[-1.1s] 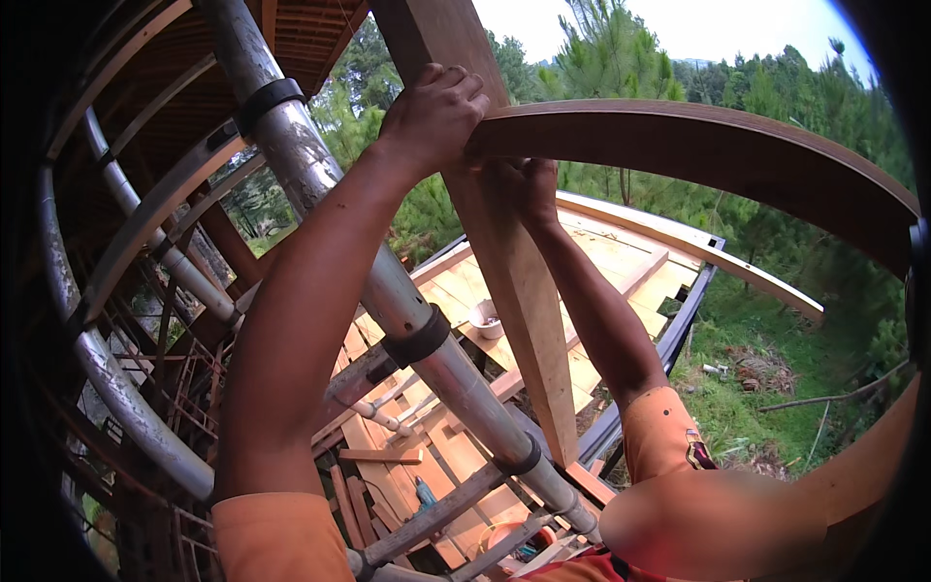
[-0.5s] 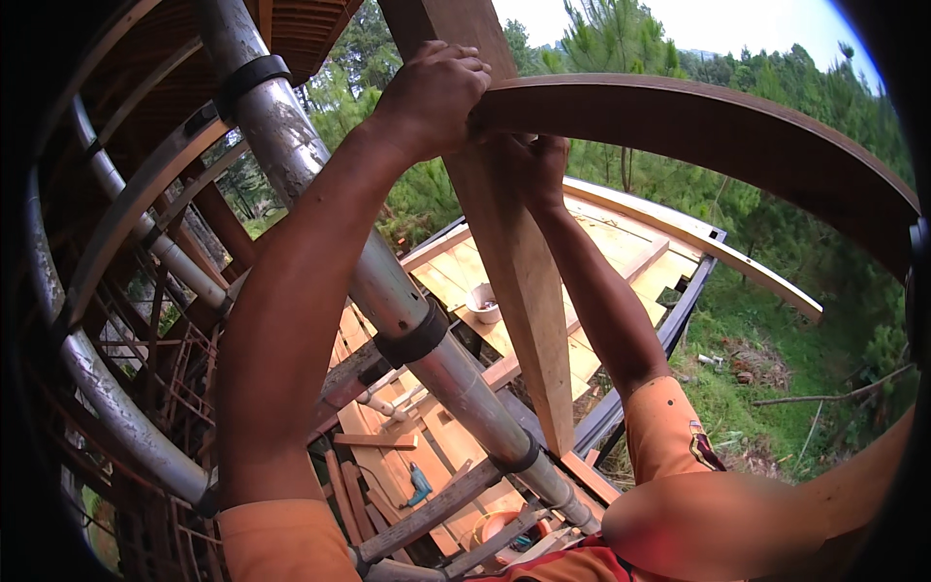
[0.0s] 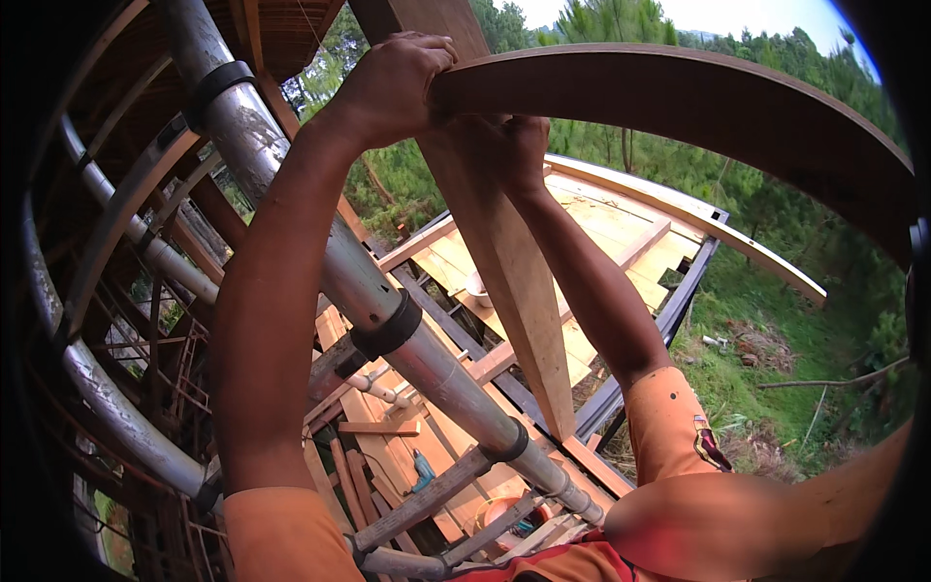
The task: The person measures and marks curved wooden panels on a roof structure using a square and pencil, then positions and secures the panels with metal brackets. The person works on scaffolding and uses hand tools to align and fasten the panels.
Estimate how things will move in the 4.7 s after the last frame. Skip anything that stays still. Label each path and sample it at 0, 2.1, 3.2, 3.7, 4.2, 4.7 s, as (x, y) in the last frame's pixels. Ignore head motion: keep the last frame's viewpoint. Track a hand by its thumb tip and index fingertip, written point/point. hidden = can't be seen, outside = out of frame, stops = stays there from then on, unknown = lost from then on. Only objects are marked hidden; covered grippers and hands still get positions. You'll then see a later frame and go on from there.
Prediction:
left hand: (452, 107)/(456, 71) outside/(163, 535) outside unknown
right hand: (456, 116)/(478, 97) (530, 412)/(535, 397) unknown

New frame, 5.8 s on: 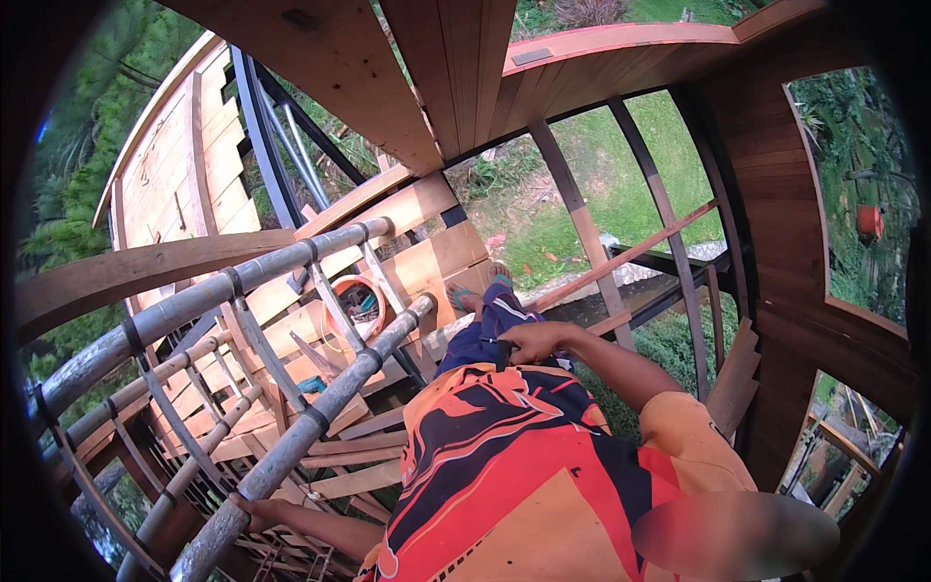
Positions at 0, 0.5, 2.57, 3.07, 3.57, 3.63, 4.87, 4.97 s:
dark pencil: (508, 348) (514, 341) (455, 293) hidden hidden hidden hidden hidden
right hand: (511, 368)/(507, 363) (524, 358)/(515, 350) (462, 312)/(460, 302) (465, 299)/(461, 289) (463, 298)/(452, 294) (464, 298)/(453, 294) (420, 236)/(423, 233) (427, 220)/(430, 215)

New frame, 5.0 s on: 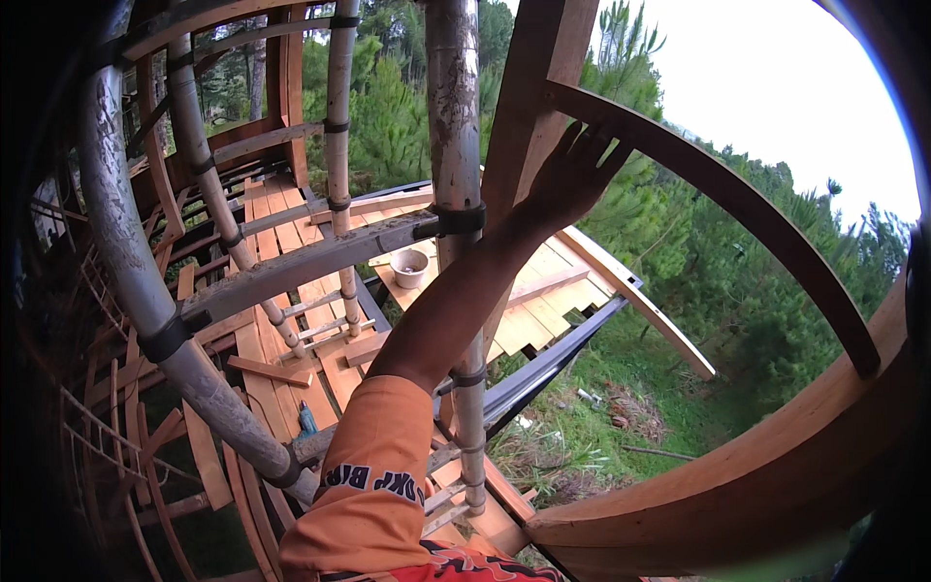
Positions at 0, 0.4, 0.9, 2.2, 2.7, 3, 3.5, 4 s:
dark pencil: hidden hidden (687, 45) (575, 50) (574, 499) (523, 560) (530, 580) hidden
left hand: (598, 174)/(619, 136) (596, 158)/(559, 129) (597, 126)/(559, 91) (578, 138)/(555, 97) (568, 207)/(570, 189) (542, 399)/(548, 386) (412, 468)/(409, 455) outside/(401, 568)
right hand: (530, 576)/(532, 575) (677, 384)/(682, 391) (688, 67)/(686, 66) (588, 69)/(599, 73) (558, 509)/(555, 497) (516, 569)/(513, 560) outside outside

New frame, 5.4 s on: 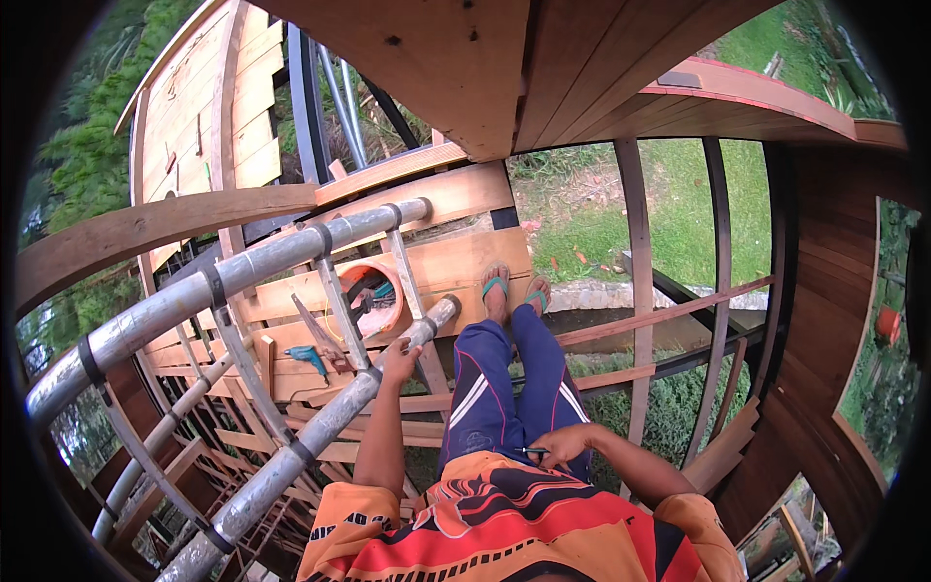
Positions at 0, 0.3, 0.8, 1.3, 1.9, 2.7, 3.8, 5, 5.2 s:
dark pencil: (535, 450) (517, 295) (497, 277) (499, 303) (511, 302) (514, 280) (537, 199) (523, 185) (521, 184)
steel try square with teal handle: (345, 284) (345, 284) (345, 284) (356, 276) (378, 268) hidden (528, 210) (521, 190) (520, 188)
left hand: (418, 346)/(405, 338) (387, 282)/(365, 288) (350, 267)/(346, 278) (355, 248)/(348, 252) (372, 238)/(365, 238) (410, 281)/(407, 280) (534, 222)/(536, 226) (478, 183)/(461, 164) unknown
right hand: (542, 465)/(543, 465) (527, 306)/(527, 299) (512, 279)/(508, 270) (516, 302)/(513, 291) (529, 303)/(525, 291) (529, 279)/(520, 267) (526, 200)/(525, 204) (515, 185)/(516, 190) (514, 184)/(514, 187)

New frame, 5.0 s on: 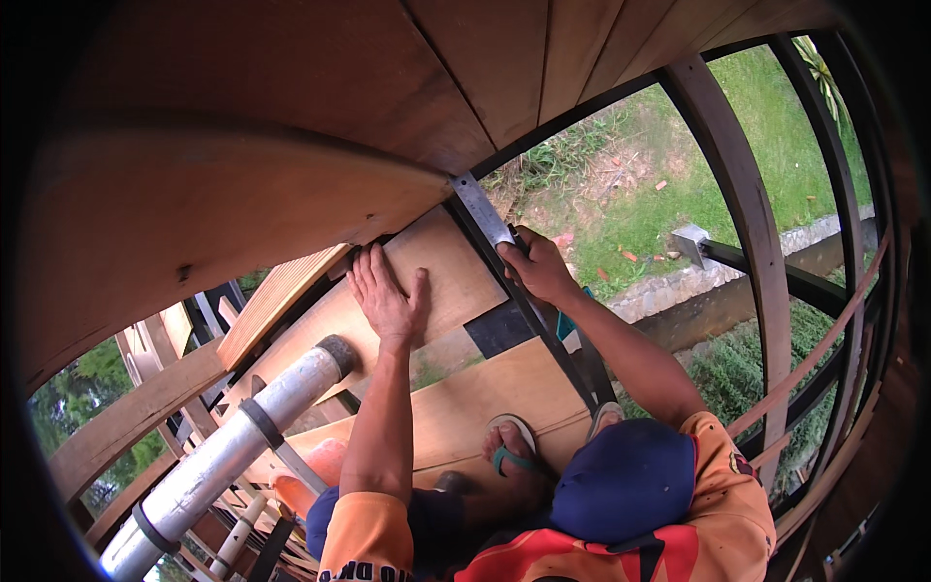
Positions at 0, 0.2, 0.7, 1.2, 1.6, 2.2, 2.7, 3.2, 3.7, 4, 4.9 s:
dark pencil: (516, 237) (510, 238) (528, 234) (554, 218) (515, 220) (509, 222) (512, 223) (515, 223) (518, 215) stops
steel try square with teal handle: (512, 259) (506, 256) (525, 259) (548, 259) (509, 264) (502, 260) (505, 262) (506, 260) (514, 257) stops
right hand: (499, 246)/(506, 253) (496, 245)/(500, 249) (519, 244)/(507, 253) (540, 227)/(528, 233) (499, 229)/(488, 242) (490, 232)/(484, 244) (494, 233)/(487, 247) (497, 234)/(491, 245) (499, 228)/(492, 234) stops

